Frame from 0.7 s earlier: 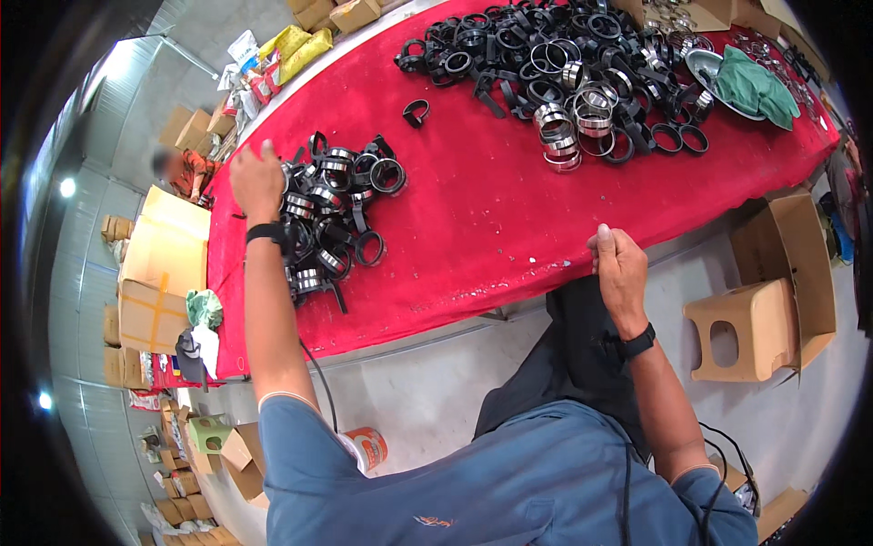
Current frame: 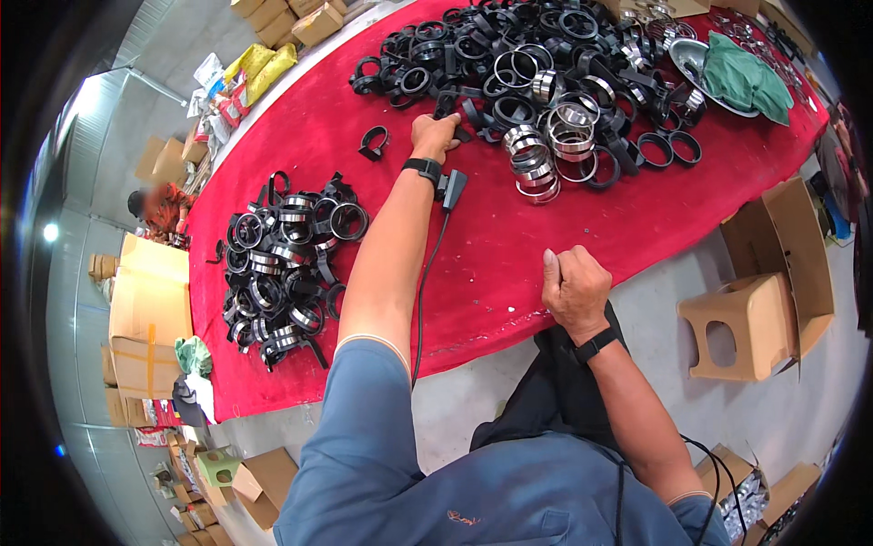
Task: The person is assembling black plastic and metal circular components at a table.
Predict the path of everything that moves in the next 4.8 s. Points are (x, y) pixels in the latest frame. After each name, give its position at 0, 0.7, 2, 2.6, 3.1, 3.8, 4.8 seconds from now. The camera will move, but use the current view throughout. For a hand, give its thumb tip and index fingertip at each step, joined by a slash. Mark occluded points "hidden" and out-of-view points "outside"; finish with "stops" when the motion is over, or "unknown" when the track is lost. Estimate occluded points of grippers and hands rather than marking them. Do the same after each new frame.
black plastic ring with handle: (445, 105) (451, 244) (450, 285) (447, 295) (493, 318) (518, 299) (509, 353)
shiny metal ring: (539, 191) (539, 191) (515, 206) (524, 251) (581, 318) (584, 314) (588, 358)
left hand: (461, 117)/(451, 125) (445, 275)/(421, 221) (453, 310)/(431, 286) (456, 315)/(424, 288) (486, 316)/(481, 260) (510, 323)/(501, 262) (521, 387)/(495, 290)
right hand: (547, 252)/(561, 271) (554, 245)/(565, 256) (536, 196)/(527, 184) (528, 272)/(515, 226) (642, 317)/(556, 256) (617, 336)/(583, 260) (616, 386)/(592, 291)

